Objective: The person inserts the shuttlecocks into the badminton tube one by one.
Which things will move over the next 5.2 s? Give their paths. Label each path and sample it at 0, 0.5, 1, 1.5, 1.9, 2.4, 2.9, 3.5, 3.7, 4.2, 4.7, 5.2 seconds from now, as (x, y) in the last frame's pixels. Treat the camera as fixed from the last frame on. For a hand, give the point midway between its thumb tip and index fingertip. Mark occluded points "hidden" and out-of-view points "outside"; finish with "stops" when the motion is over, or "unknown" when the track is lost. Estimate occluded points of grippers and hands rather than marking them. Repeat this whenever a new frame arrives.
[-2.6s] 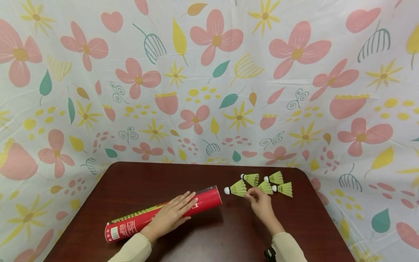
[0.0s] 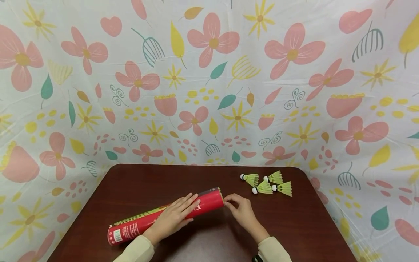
yellow shuttlecock: (263, 188) (263, 188) (263, 188) (263, 188) (263, 188) (263, 188) (261, 189) (260, 190) (258, 190) (246, 188) (234, 189) (225, 193)
right hand: (230, 203) (230, 205) (237, 200) (257, 187) (271, 183) (277, 187) (276, 192) (275, 192) (272, 192) (261, 192) (249, 193) (238, 198)

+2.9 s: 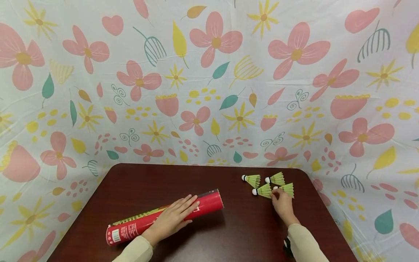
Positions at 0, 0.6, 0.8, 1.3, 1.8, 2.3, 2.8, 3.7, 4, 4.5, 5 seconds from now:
yellow shuttlecock: (263, 191) (262, 192) (260, 192) (248, 190) (236, 191) (227, 194) (223, 196) hidden hidden hidden hidden
right hand: (278, 194) (277, 194) (274, 194) (263, 193) (251, 194) (240, 200) (234, 202) (230, 203) (231, 205) (237, 201) (253, 189)

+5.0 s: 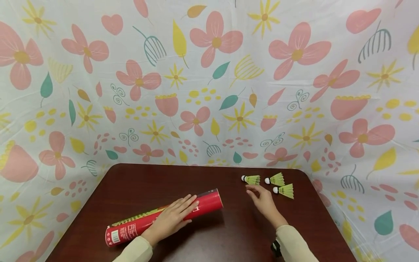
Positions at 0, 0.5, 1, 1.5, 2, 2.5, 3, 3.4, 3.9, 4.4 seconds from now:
yellow shuttlecock: (251, 180) (251, 180) (251, 180) (251, 180) (251, 180) (248, 181) (246, 182) (243, 184) (239, 186) (233, 190)
right hand: (253, 189) (264, 185) (262, 186) (261, 187) (260, 186) (261, 186) (260, 186) (257, 188) (255, 192) (248, 195)

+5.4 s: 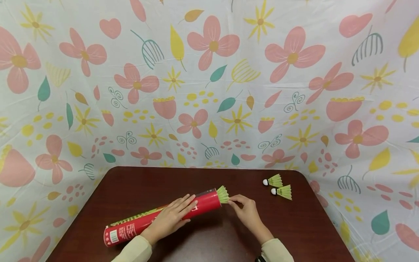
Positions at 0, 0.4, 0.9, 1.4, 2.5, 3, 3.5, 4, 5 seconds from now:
right hand: (234, 202) (232, 202) (230, 202) (228, 204) (227, 205) (243, 196) (275, 180) (295, 184) (296, 197)

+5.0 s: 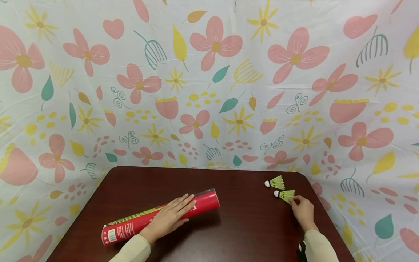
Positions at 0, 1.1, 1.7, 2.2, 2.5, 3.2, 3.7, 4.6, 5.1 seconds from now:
yellow shuttlecock: (285, 195) (271, 192) (254, 189) (241, 192) (234, 194) (226, 197) (223, 197) (221, 197) hidden
right hand: (299, 199) (284, 196) (268, 194) (255, 197) (248, 199) (236, 203) (236, 202) (230, 204) (228, 205)

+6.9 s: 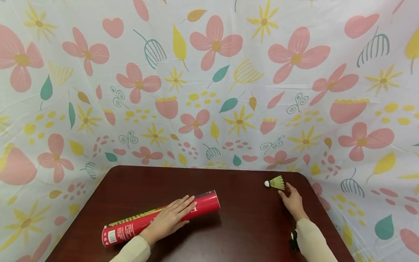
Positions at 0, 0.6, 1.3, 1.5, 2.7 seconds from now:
yellow shuttlecock: (276, 183) (274, 186) (269, 187) (265, 185) (235, 191)
right hand: (290, 187) (286, 191) (282, 189) (279, 187) (251, 194)

